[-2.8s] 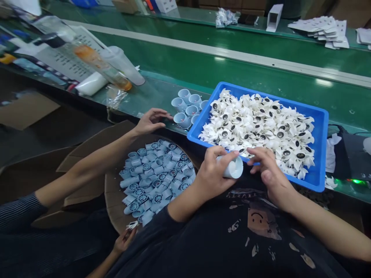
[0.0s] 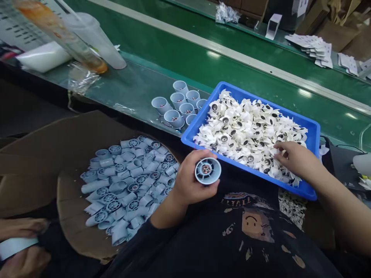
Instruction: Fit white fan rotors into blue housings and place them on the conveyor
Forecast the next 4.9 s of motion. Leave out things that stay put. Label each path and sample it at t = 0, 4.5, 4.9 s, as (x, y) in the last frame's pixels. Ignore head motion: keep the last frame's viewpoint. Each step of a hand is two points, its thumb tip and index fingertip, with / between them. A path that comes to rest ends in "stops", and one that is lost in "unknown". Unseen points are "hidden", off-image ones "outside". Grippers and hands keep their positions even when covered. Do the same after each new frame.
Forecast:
right hand: (277, 153)/(275, 148) (269, 148)/(264, 139) (274, 147)/(266, 147)

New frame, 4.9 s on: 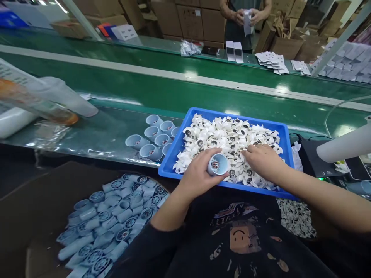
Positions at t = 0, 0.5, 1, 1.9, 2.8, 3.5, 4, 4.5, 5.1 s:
light blue fan housing: (219, 164) (226, 184) (225, 185) (224, 195) (205, 191) (225, 219) (212, 206) (98, 174) hidden
white fan rotor: hidden (231, 186) hidden hidden (212, 195) hidden hidden (234, 199) hidden
left hand: (225, 172)/(220, 152) (235, 191)/(234, 178) (230, 186)/(227, 172) (226, 197)/(223, 190) (197, 191)/(209, 175) (221, 238)/(235, 238) (211, 226)/(221, 220) (51, 182)/(72, 146) (76, 158)/(56, 153)
right hand: (251, 155)/(244, 155) (233, 184)/(227, 182) (225, 186)/(224, 186) (219, 198)/(226, 200) (222, 224)/(213, 191) (214, 179)/(197, 205) (207, 174)/(199, 193) (223, 177)/(215, 192) unknown

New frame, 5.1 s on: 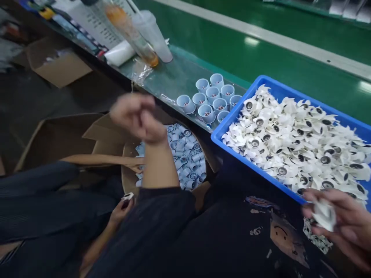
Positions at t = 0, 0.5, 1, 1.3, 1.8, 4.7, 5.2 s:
light blue fan housing: hidden hidden (172, 143) (243, 178) (278, 198) (35, 143) hidden
left hand: (157, 98)/(146, 89) (194, 140)/(191, 138) (178, 142)/(160, 136) (253, 190)/(258, 168) (293, 221)/(292, 192) (45, 120)/(99, 123) (180, 142)/(177, 142)

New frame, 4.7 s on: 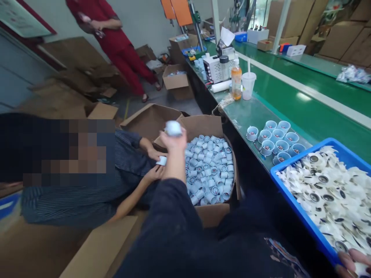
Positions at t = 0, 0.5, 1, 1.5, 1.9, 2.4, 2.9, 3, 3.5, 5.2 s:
light blue fan housing: hidden hidden (216, 154) (284, 203) (319, 243) (334, 274) outside outside outside (312, 248)
white fan rotor: hidden hidden hidden (340, 245) (335, 269) hidden hidden hidden hidden hidden
left hand: (188, 121)/(199, 128) (219, 158)/(216, 156) (221, 149)/(221, 150) (280, 200)/(287, 186) (332, 241)/(323, 234) outside/(333, 251) outside outside outside outside/(323, 273)

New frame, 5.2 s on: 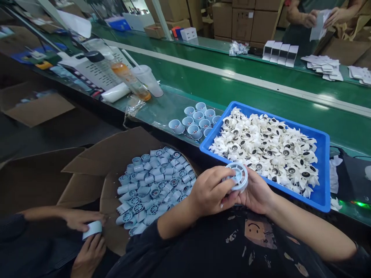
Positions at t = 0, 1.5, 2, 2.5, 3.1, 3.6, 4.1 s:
light blue fan housing: hidden hidden (180, 165) (178, 168) (262, 187) (261, 192) (262, 186)
left hand: (237, 192)/(236, 186) (191, 168)/(188, 166) (188, 167)/(185, 165) (192, 183)/(186, 152) (270, 195)/(273, 181) (269, 202)/(267, 190) (266, 183)/(264, 171)

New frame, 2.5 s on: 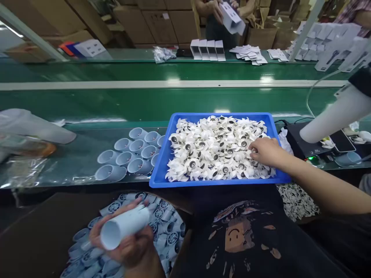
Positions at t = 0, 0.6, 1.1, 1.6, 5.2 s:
light blue fan housing: (125, 225) (231, 192) (234, 194) (228, 193) hidden
left hand: (157, 229)/(128, 201) (242, 194)/(239, 179) (244, 201)/(239, 190) (232, 187)/(227, 175) (167, 200)/(163, 200)
right hand: (250, 155)/(249, 153) (244, 192)/(237, 190) (233, 201)/(234, 197) (226, 191)/(225, 189) unknown

